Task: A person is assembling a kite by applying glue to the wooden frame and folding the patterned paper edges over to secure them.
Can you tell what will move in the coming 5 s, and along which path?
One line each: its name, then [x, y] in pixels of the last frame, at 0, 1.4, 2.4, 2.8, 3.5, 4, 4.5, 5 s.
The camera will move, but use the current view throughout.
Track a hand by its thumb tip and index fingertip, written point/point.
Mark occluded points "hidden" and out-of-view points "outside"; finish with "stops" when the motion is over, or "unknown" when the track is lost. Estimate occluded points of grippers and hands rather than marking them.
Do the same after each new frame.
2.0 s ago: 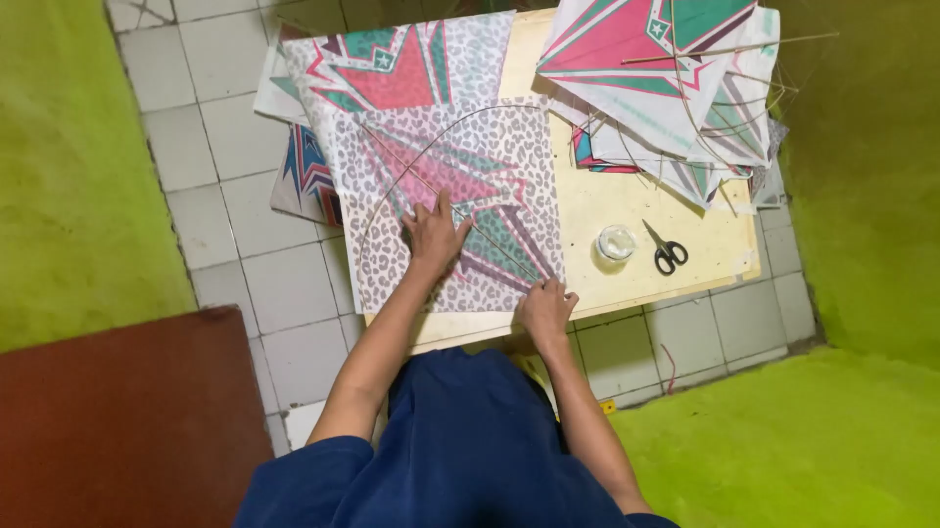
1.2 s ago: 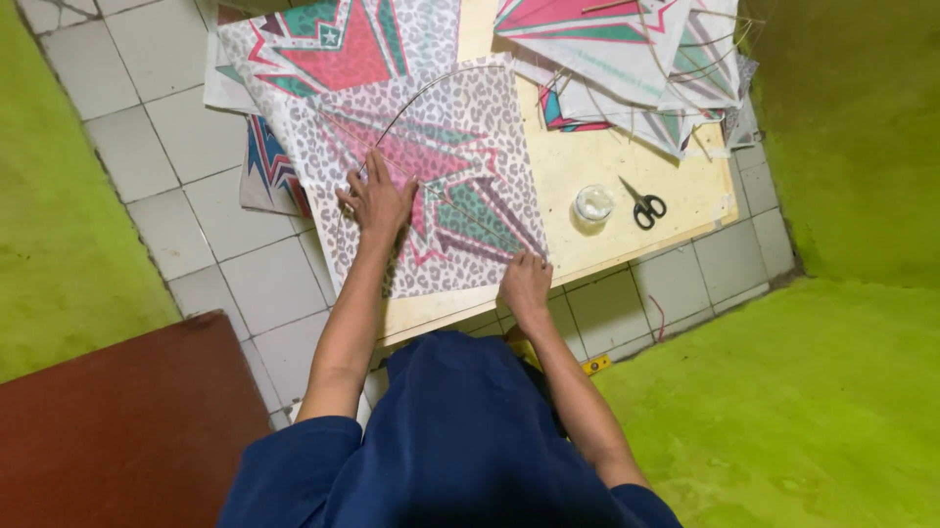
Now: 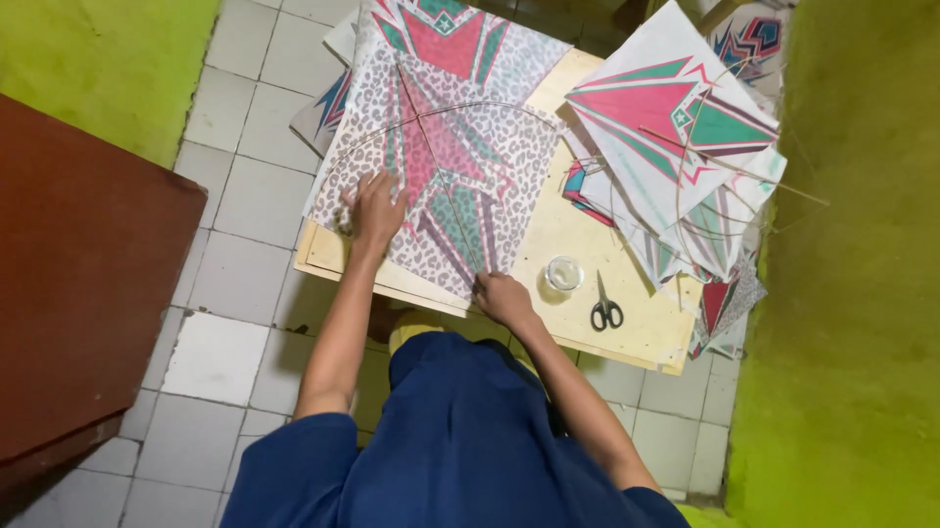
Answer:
left hand: [409, 193]/[400, 179] [423, 94]/[403, 53] [420, 91]/[406, 66] [412, 90]/[402, 71] [405, 94]/[401, 76] [400, 94]/[403, 75] [417, 78]/[402, 57] [415, 94]/[409, 76]
right hand: [479, 295]/[479, 285] [465, 277]/[476, 280] [464, 281]/[480, 276] stops

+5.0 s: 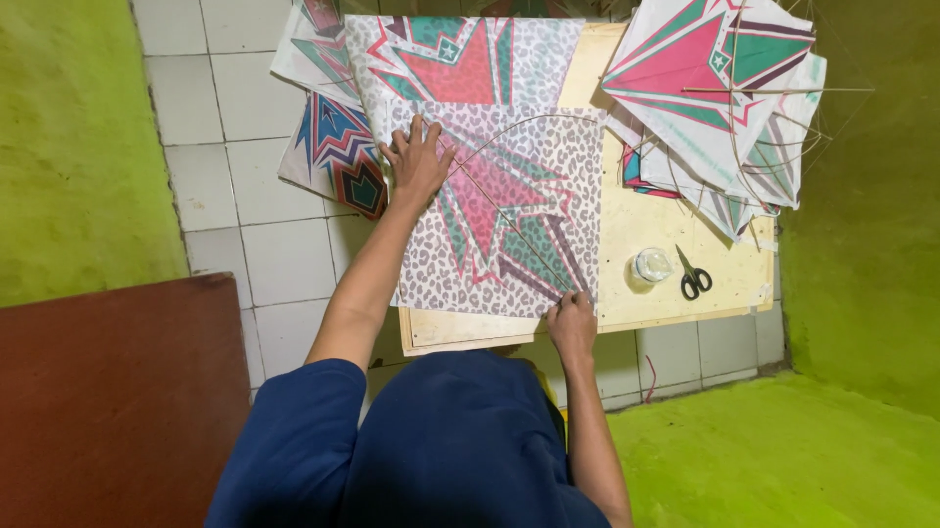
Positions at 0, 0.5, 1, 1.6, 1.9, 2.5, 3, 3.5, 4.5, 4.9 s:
left hand: [453, 151]/[438, 132] [469, 162]/[437, 132] [488, 187]/[437, 128] [494, 182]/[443, 128] [492, 192]/[441, 130] [488, 187]/[439, 124] [481, 194]/[442, 124] [481, 190]/[434, 120] [497, 190]/[440, 131] [498, 191]/[445, 132]
right hand: [557, 309]/[567, 295] [559, 306]/[568, 300] [548, 302]/[561, 269] [535, 293]/[558, 270] [529, 301]/[538, 277] [550, 296]/[559, 278] [556, 291]/[566, 282] [513, 267]/[526, 260] [521, 278]/[533, 235] [524, 290]/[530, 240]

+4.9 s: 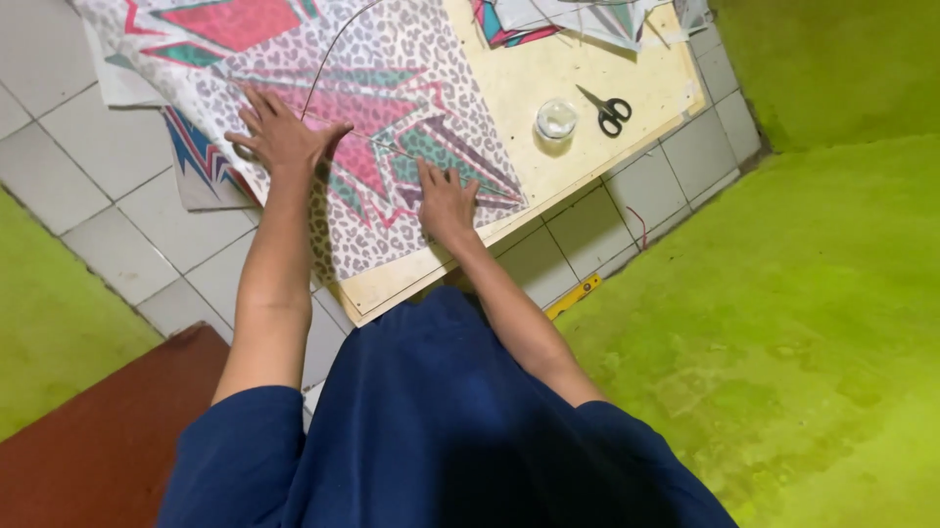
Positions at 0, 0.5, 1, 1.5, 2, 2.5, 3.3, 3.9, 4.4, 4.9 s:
left hand: [353, 122]/[263, 86] [354, 121]/[267, 88] [351, 118]/[265, 87] [357, 121]/[276, 91] [356, 121]/[272, 90] [367, 123]/[279, 91] [373, 131]/[291, 100] [371, 135]/[298, 113] [341, 134]/[301, 110] [343, 135]/[302, 110]
right hand: [438, 209]/[418, 156] [442, 210]/[430, 161] [478, 216]/[460, 168] [480, 221]/[464, 169] [480, 211]/[465, 170] [482, 215]/[468, 171] [484, 198]/[474, 177] [477, 203]/[472, 186] [478, 202]/[478, 192] [467, 204]/[474, 190]

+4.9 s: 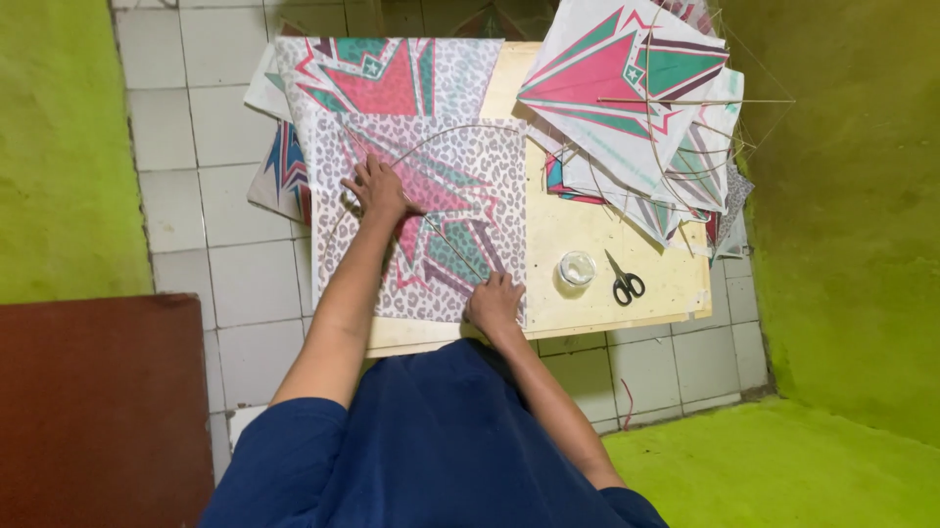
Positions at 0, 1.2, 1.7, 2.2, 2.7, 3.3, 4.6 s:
leopard-print kite with bamboo frame: [426, 219] [422, 229] [419, 243] stops
left hand: [404, 201]/[385, 171] [420, 226]/[383, 175] [399, 223]/[386, 188] [411, 207]/[421, 175] [410, 206]/[426, 170] [409, 199]/[427, 171] [410, 214]/[428, 173]
right hand: [472, 302]/[484, 293] [470, 311]/[479, 302] [462, 327]/[469, 324] [482, 316]/[486, 309] [500, 208]/[513, 177] [492, 188]/[511, 167] [471, 184]/[485, 164]

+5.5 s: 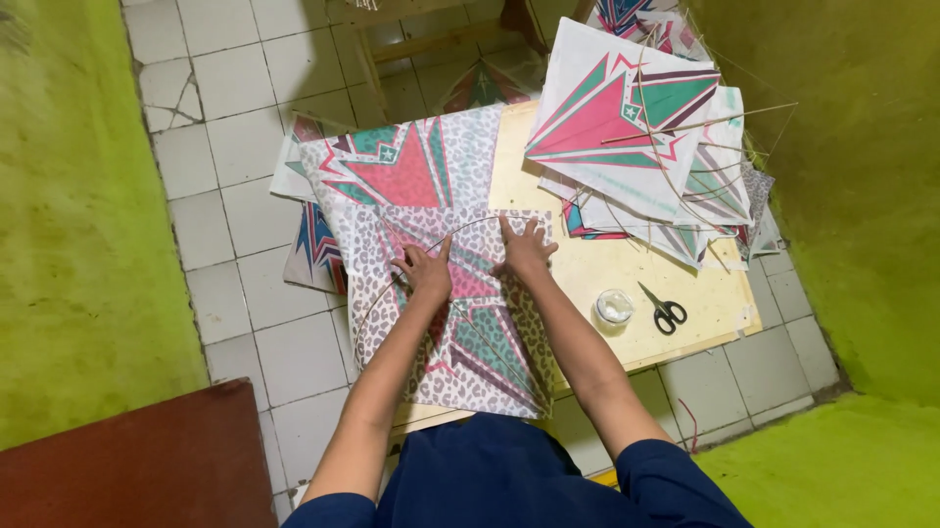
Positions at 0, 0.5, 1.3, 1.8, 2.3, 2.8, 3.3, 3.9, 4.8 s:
left hand: [440, 274]/[450, 240] [441, 271]/[448, 240] [439, 265]/[448, 239] [441, 264]/[451, 239] [451, 291]/[450, 236] [442, 280]/[446, 237] [435, 262]/[447, 234] [438, 280]/[444, 236] [454, 298]/[447, 237]

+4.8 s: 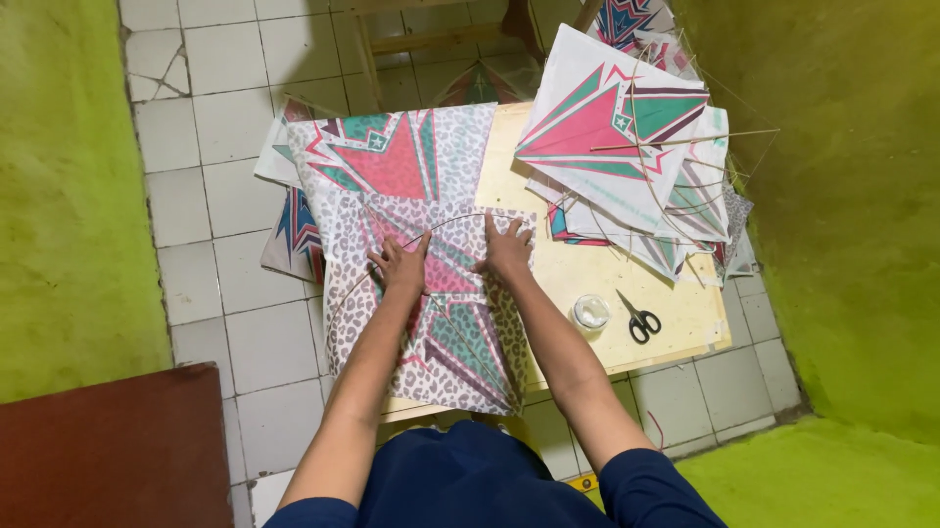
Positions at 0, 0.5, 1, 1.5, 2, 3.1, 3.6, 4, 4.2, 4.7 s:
right hand: [472, 271]/[489, 214] [473, 268]/[488, 216] [472, 271]/[488, 216] [474, 272]/[489, 213] [474, 271]/[494, 211] [483, 278]/[516, 223] [476, 275]/[489, 218] [475, 275]/[508, 223] [478, 276]/[519, 228] [474, 277]/[522, 227]

